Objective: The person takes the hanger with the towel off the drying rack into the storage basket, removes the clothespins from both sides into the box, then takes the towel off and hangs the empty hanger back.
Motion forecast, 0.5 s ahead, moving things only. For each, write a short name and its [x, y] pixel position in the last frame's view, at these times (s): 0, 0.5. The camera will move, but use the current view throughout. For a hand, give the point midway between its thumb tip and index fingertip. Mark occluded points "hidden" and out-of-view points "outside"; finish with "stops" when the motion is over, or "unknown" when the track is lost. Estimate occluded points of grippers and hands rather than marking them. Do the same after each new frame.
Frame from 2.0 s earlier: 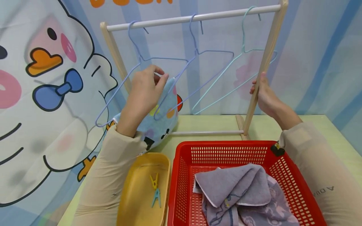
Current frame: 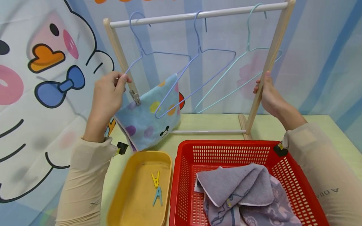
blue wire hanger: [145, 75] [136, 71]
light blue polka-dot towel: [151, 113] [143, 113]
gray clothespin: [135, 97] [126, 95]
left hand: [133, 81] [123, 77]

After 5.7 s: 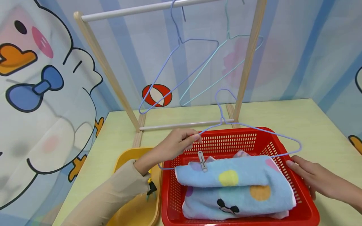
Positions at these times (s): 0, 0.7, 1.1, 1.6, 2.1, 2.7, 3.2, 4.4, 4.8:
gray clothespin: [203, 161] [202, 161] [202, 162] [203, 161] [203, 161] [203, 161] [203, 162] [198, 154] [196, 152]
left hand: [198, 139] [194, 141] [193, 141] [193, 141] [198, 142] [201, 153] [202, 155] [198, 148] [195, 144]

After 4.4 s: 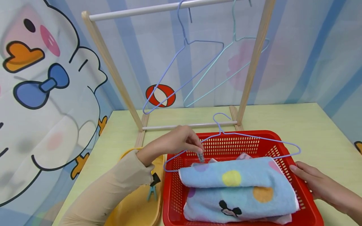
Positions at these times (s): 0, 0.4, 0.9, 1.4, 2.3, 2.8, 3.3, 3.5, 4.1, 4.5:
gray clothespin: [200, 155] [198, 153] [187, 149] [164, 152] [142, 178] [142, 183] [143, 183] stops
left hand: [200, 149] [198, 146] [185, 141] [165, 141] [147, 168] [147, 171] [147, 172] [147, 173] [152, 161] [167, 144]

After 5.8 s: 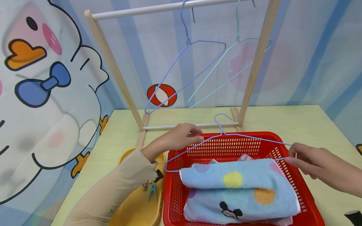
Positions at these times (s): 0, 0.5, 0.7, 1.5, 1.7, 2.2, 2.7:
blue wire hanger: [226, 148] [226, 148] [227, 148] [229, 148] [230, 146] [234, 145] [239, 143]
light blue polka-dot towel: [241, 190] [241, 190] [241, 190] [243, 190] [242, 189] [242, 186] [242, 183]
right hand: [277, 158] [243, 157] [237, 160] [236, 158] [237, 155] [239, 149] [240, 145]

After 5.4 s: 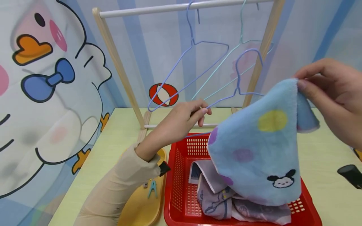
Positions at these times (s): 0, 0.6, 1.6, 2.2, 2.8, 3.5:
blue wire hanger: [238, 113] [225, 99] [200, 108] [171, 119] [139, 129] [117, 136]
light blue polka-dot towel: hidden [242, 162] [243, 176] [242, 172] stops
left hand: [205, 114] [191, 107] [164, 115] [135, 126] [104, 138] [82, 145]

